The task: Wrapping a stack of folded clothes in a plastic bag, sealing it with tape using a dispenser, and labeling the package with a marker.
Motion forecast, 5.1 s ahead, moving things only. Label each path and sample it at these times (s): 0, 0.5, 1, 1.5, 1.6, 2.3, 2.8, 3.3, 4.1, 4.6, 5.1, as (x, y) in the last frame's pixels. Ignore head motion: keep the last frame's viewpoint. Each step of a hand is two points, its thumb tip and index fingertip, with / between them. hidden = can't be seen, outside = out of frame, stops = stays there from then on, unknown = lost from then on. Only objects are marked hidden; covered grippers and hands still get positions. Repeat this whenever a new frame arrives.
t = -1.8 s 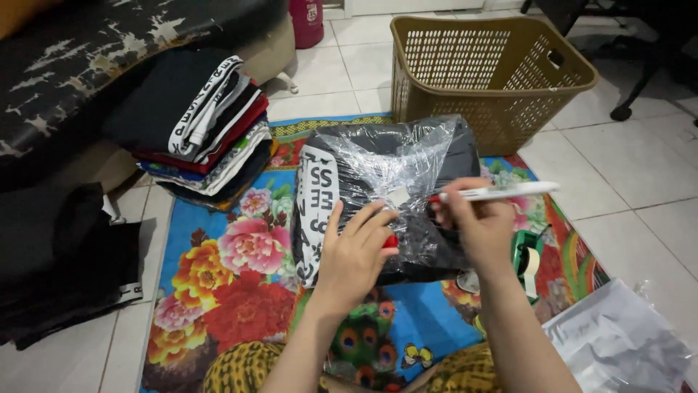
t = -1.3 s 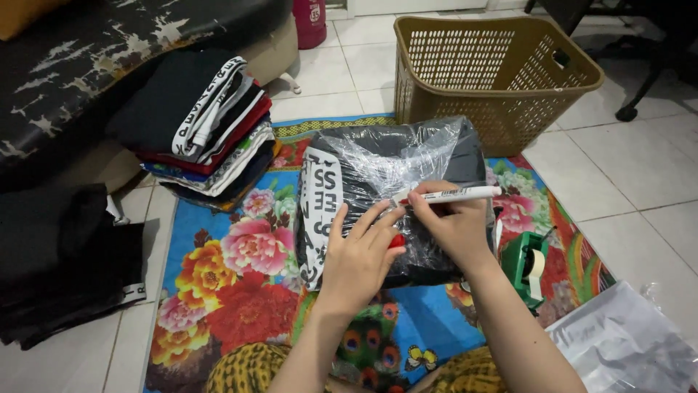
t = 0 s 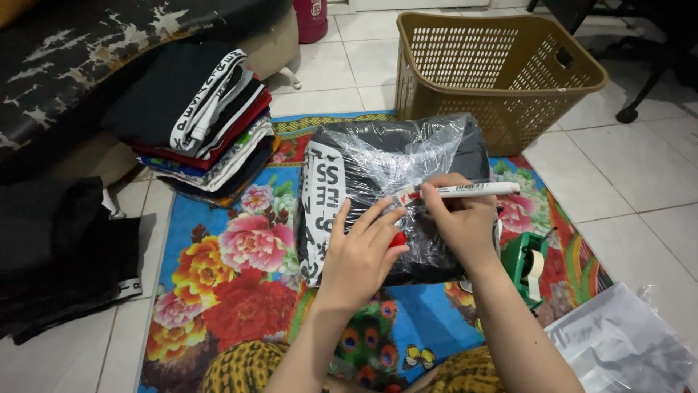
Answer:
white marker with red tip: (465, 191) (481, 188) (453, 212) (487, 219) (531, 223) (571, 266) (561, 243) stops
red marker cap: (398, 238) (395, 235) (395, 235) (420, 219) (465, 217) hidden hidden hidden hidden hidden hidden
plastic-wrapped package of clothes: (397, 194) (397, 194) (397, 194) (397, 194) (397, 194) (416, 158) (392, 161) (382, 142) (359, 120) (356, 127) (315, 133)
left hand: (412, 246)/(399, 231) (410, 242)/(397, 227) (411, 247)/(397, 227) (425, 243)/(394, 195) (406, 211)/(387, 191) (422, 232)/(403, 195) (321, 226)/(295, 215) (292, 151)/(294, 145) (303, 185)/(287, 173) (298, 181)/(285, 169) (462, 306)/(454, 281)
right hand: (423, 188)/(425, 196) (437, 185)/(438, 191) (404, 229)/(411, 225) (441, 223)/(447, 214) (490, 220)/(494, 214) (556, 271)/(559, 277) (502, 223)/(487, 223) (446, 226)/(424, 222) (414, 194)/(409, 166) (398, 198)/(423, 172) (556, 326)/(558, 311)

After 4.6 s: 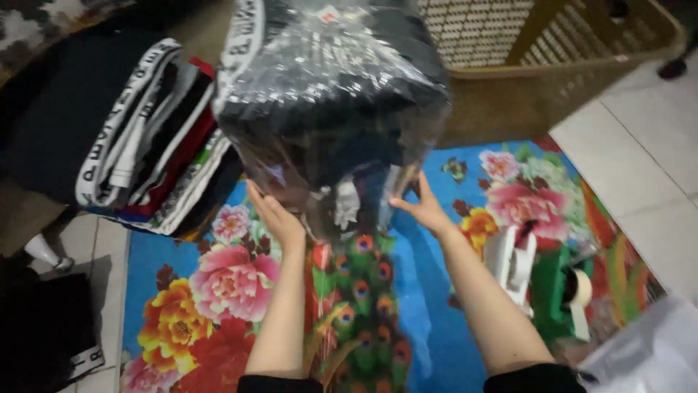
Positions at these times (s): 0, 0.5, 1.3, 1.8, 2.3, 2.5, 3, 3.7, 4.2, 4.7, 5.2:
white marker with red tip: (581, 253) (581, 253) (545, 208) (462, 218) (450, 221) stops
plastic-wrapped package of clothes: (333, 115) (296, 132) stops
white tape dispenser: (510, 264) (510, 264) (481, 258) (409, 236) (388, 229) stops
green tape dispenser: (563, 295) (563, 295) (535, 261) (443, 252) (426, 253) stops
pack of clear plastic bags: (649, 351) (649, 351) (649, 351) (649, 351) (649, 351) (649, 351) (605, 385) (643, 391) (637, 384) (629, 386) (604, 251)
left hand: (266, 197)/(249, 183) (466, 314)/(456, 286) (479, 302)/(456, 275) (403, 275)/(387, 250) (439, 311)/(424, 289) outside/(577, 384) outside/(559, 386) (574, 353)/(568, 358) outside outside/(564, 374) (547, 264)/(535, 234)
right hand: (387, 203)/(415, 167) (571, 332)/(573, 316) (512, 296)/(541, 279) (405, 281)/(436, 268) (453, 321)/(458, 305) outside outside outside outside outside (596, 301)/(624, 292)

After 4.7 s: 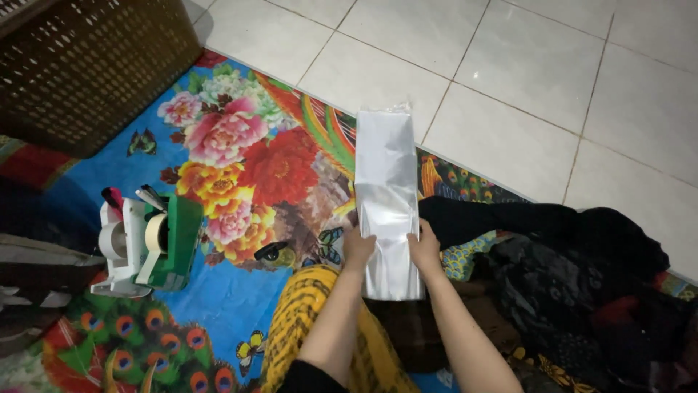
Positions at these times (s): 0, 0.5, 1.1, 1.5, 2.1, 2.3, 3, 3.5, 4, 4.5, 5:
pack of clear plastic bags: (388, 202) (261, 127) (219, 167) (212, 207) (204, 210) stops
spray bottle with black nozzle: (275, 255) (275, 255) (275, 255) (264, 258) (169, 328) (201, 314) (339, 316) outside outside outside outside
left hand: (376, 237)/(362, 225) (224, 177)/(197, 155) (225, 244)/(225, 232) (242, 279)/(235, 257) (174, 378)/(153, 336) (172, 358)/(168, 325) (312, 323)/(331, 307) outside outside outside outside/(410, 366)
right hand: (410, 234)/(415, 221) (283, 178)/(301, 150) (231, 254)/(232, 232) (265, 256)/(253, 249) (134, 349)/(182, 309) (183, 327)/(219, 299) (313, 313)/(360, 309) outside outside outside outside

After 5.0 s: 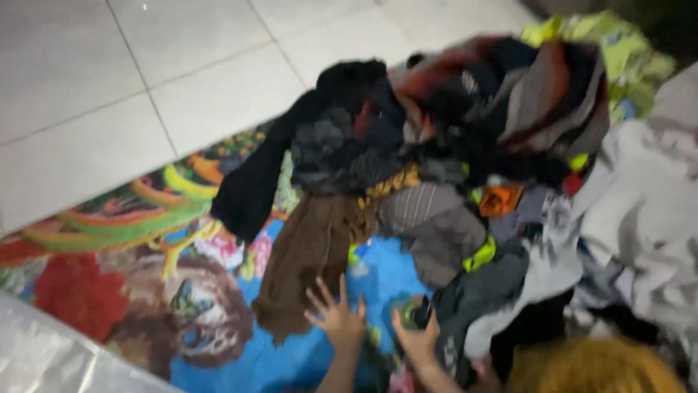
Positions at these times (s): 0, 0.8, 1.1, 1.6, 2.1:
spray bottle with black nozzle: (416, 314) (432, 342) (453, 357) (446, 340) (443, 362)
left hand: (361, 298)/(341, 275) (411, 340)/(403, 309) (427, 355)/(413, 325) (405, 350)/(401, 332) (368, 330)/(365, 310)
right hand: (397, 315)/(416, 299) (411, 344)/(446, 323) (435, 369)/(452, 342) (432, 357)/(448, 321) (542, 142)/(547, 128)

